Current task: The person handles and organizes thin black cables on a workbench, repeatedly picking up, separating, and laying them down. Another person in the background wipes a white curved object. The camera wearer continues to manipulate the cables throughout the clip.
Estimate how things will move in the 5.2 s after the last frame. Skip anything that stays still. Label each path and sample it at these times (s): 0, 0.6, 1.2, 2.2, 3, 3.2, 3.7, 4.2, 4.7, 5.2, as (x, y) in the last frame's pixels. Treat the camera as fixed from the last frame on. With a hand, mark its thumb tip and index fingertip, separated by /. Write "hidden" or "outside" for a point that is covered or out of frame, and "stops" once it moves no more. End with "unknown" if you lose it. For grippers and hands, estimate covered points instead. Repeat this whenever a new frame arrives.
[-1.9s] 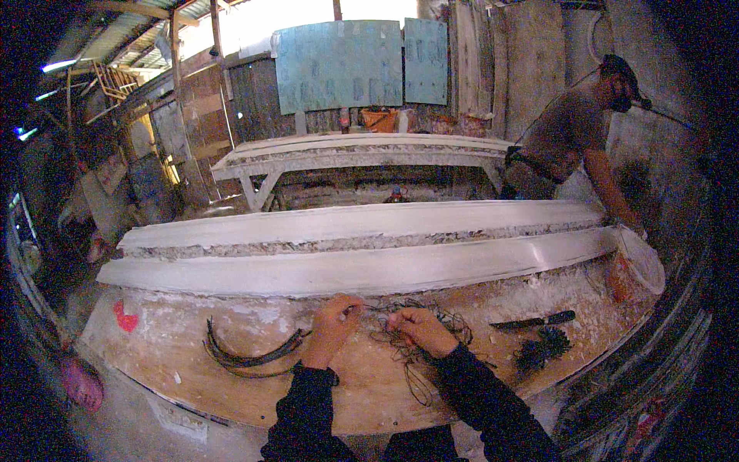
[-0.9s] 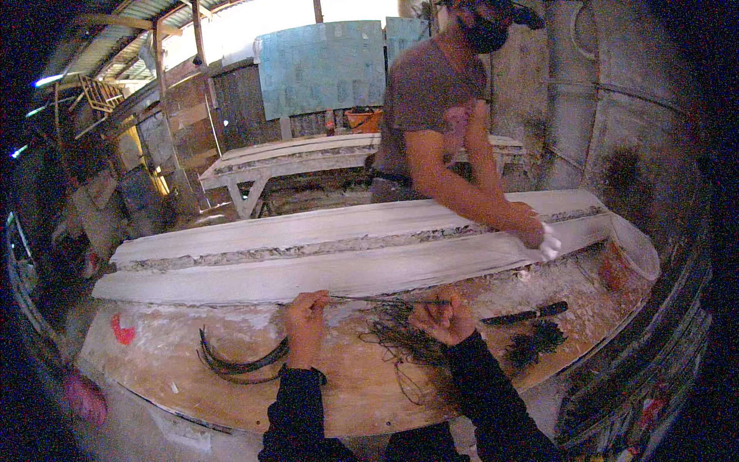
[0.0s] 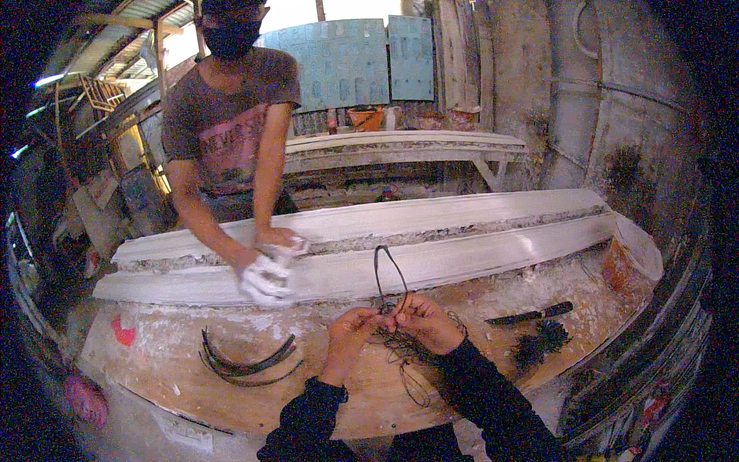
thin black cable: (380, 247) (381, 253) (379, 254) (384, 255) (394, 262) (370, 267) (361, 269) (347, 278) (383, 255) (378, 255)
left hand: (377, 318)/(377, 313) (381, 320)/(384, 316) (385, 323)/(384, 315) (384, 326)/(382, 318) (366, 317)/(357, 300) (347, 305)/(334, 289) (375, 317)/(373, 300) (362, 311)/(363, 315) (291, 292)/(294, 296) (337, 302)/(335, 283)
right hand: (399, 320)/(399, 317) (390, 317)/(393, 319) (389, 316)/(392, 317) (390, 312)/(396, 310) (416, 289)/(406, 295) (405, 296)/(397, 304) (387, 314)/(382, 322) (384, 318)/(382, 324) (411, 295)/(405, 303) (401, 304)/(397, 313)

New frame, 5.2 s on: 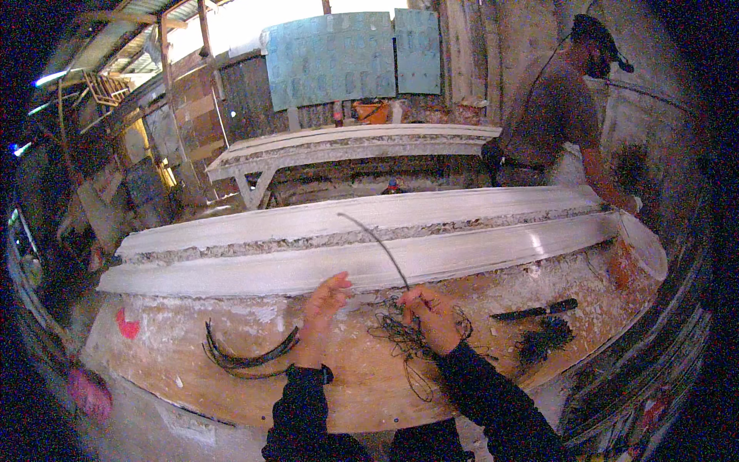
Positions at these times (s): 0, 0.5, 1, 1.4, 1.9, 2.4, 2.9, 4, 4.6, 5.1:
thin black cable: (385, 247) (342, 288) (372, 263) (420, 244) (383, 254) (366, 305) (349, 295) (405, 242) (365, 244) (373, 245)
left hand: (342, 295)/(341, 275) (368, 309)/(371, 308) (295, 282)/(307, 287) (295, 281)/(292, 272) (307, 286)/(282, 264) (344, 313)/(353, 296) (307, 292)/(303, 291) (363, 309)/(361, 312) (380, 311)/(381, 307) (380, 313)/(381, 310)
right hand: (407, 298)/(403, 306) (385, 322)/(382, 332) (408, 296)/(404, 309) (430, 283)/(422, 292) (406, 299)/(402, 308) (391, 315)/(390, 324) (430, 287)/(426, 302) (431, 284)/(427, 276) (390, 312)/(393, 315) (390, 316)/(395, 316)

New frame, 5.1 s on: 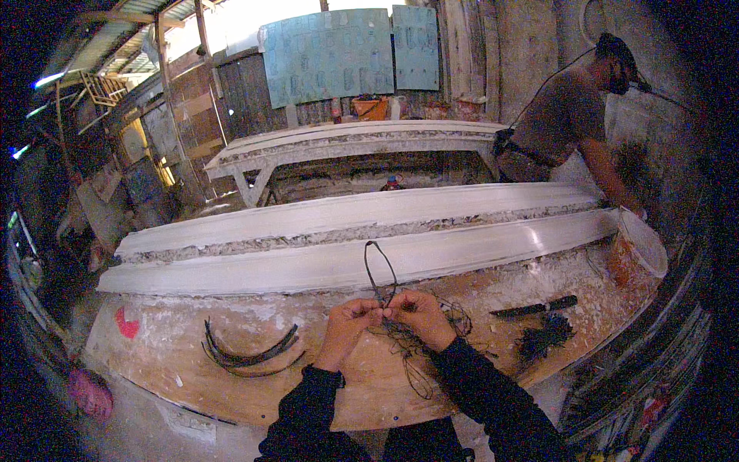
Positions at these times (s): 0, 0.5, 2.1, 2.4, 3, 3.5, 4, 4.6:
thin black cable: (371, 243) (360, 251) (356, 245) (374, 247) (420, 267) (393, 301) (419, 273) (412, 276)
left hand: (378, 311)/(380, 307) (379, 311)/(381, 311) (376, 312)/(365, 310) (378, 318)/(364, 311) (377, 314)/(369, 297) (382, 313)/(368, 297) (379, 310)/(362, 291) (382, 312)/(368, 299)
right hand: (388, 313)/(393, 313) (384, 315)/(391, 312) (389, 324)/(388, 317) (388, 333)/(383, 326) (392, 318)/(387, 314) (389, 308)/(393, 309) stops

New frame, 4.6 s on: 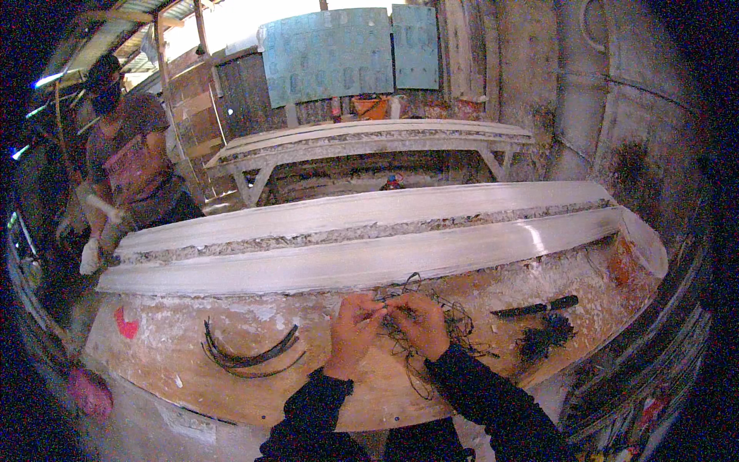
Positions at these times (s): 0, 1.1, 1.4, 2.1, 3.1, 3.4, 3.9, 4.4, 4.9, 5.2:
thin black cable: (413, 276) (388, 306) (386, 306) (385, 308) (382, 309) (382, 310) (372, 308) (375, 313) (372, 316) (386, 313)
left hand: (383, 312)/(370, 299) (384, 313)/(384, 306) (384, 313)/(381, 304) (385, 313)/(383, 307) (379, 314)/(380, 312) (381, 313)/(379, 313) (355, 294)/(356, 295) (371, 307)/(372, 306) (359, 305)/(359, 304) (379, 319)/(380, 295)
right hand: (392, 311)/(392, 305) (392, 312)/(392, 311) (391, 312)/(388, 309) (390, 313)/(389, 308) (387, 319)/(389, 315) (387, 317)/(387, 314) (387, 320)/(386, 314) (380, 325)/(382, 320) (384, 331)/(386, 327) (384, 318)/(388, 317)

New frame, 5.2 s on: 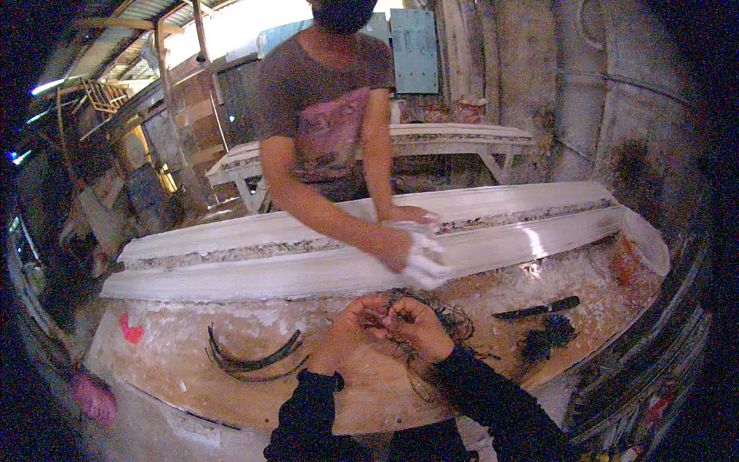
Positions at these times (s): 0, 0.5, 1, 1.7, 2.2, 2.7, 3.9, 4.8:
thin black cable: (387, 318) (395, 325) (391, 300) (380, 304) (389, 308) (398, 311) (379, 309) (376, 304)
left hand: (380, 323)/(381, 300) (398, 335)/(389, 296) (374, 315)/(369, 294) (364, 306)/(361, 312) (386, 324)/(380, 330) (389, 331)/(375, 335) (373, 316)/(365, 317) (354, 304)/(349, 308)
right hand: (385, 322)/(389, 321) (404, 303)/(405, 301) (416, 292)/(418, 291) (409, 312)/(400, 309) (397, 308)/(408, 302) (415, 292)/(419, 282) (393, 332)/(402, 327) (407, 299)/(408, 297)

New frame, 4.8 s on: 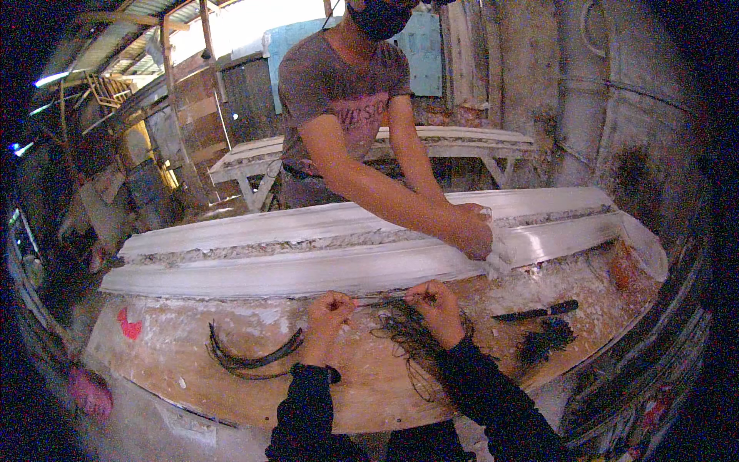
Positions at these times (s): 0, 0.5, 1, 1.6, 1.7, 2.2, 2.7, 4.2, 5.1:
thin black cable: (379, 304) (370, 331) (390, 310) (399, 308) (395, 302) (372, 325) (392, 310) (379, 310) (409, 312)
left hand: (357, 303)/(352, 307) (353, 300)/(352, 298) (382, 317)/(382, 316) (390, 334)/(384, 334) (373, 313)/(366, 316) (353, 300)/(350, 301) (387, 318)/(384, 317) (362, 303)/(358, 305) (402, 331)/(402, 343)
right hand: (409, 299)/(411, 297) (390, 360)/(387, 353) (400, 315)/(405, 311) (417, 292)/(419, 287) (416, 294)/(418, 289) (392, 351)/(391, 348) (401, 314)/(412, 313) (399, 331)/(404, 327) (422, 286)/(422, 283)

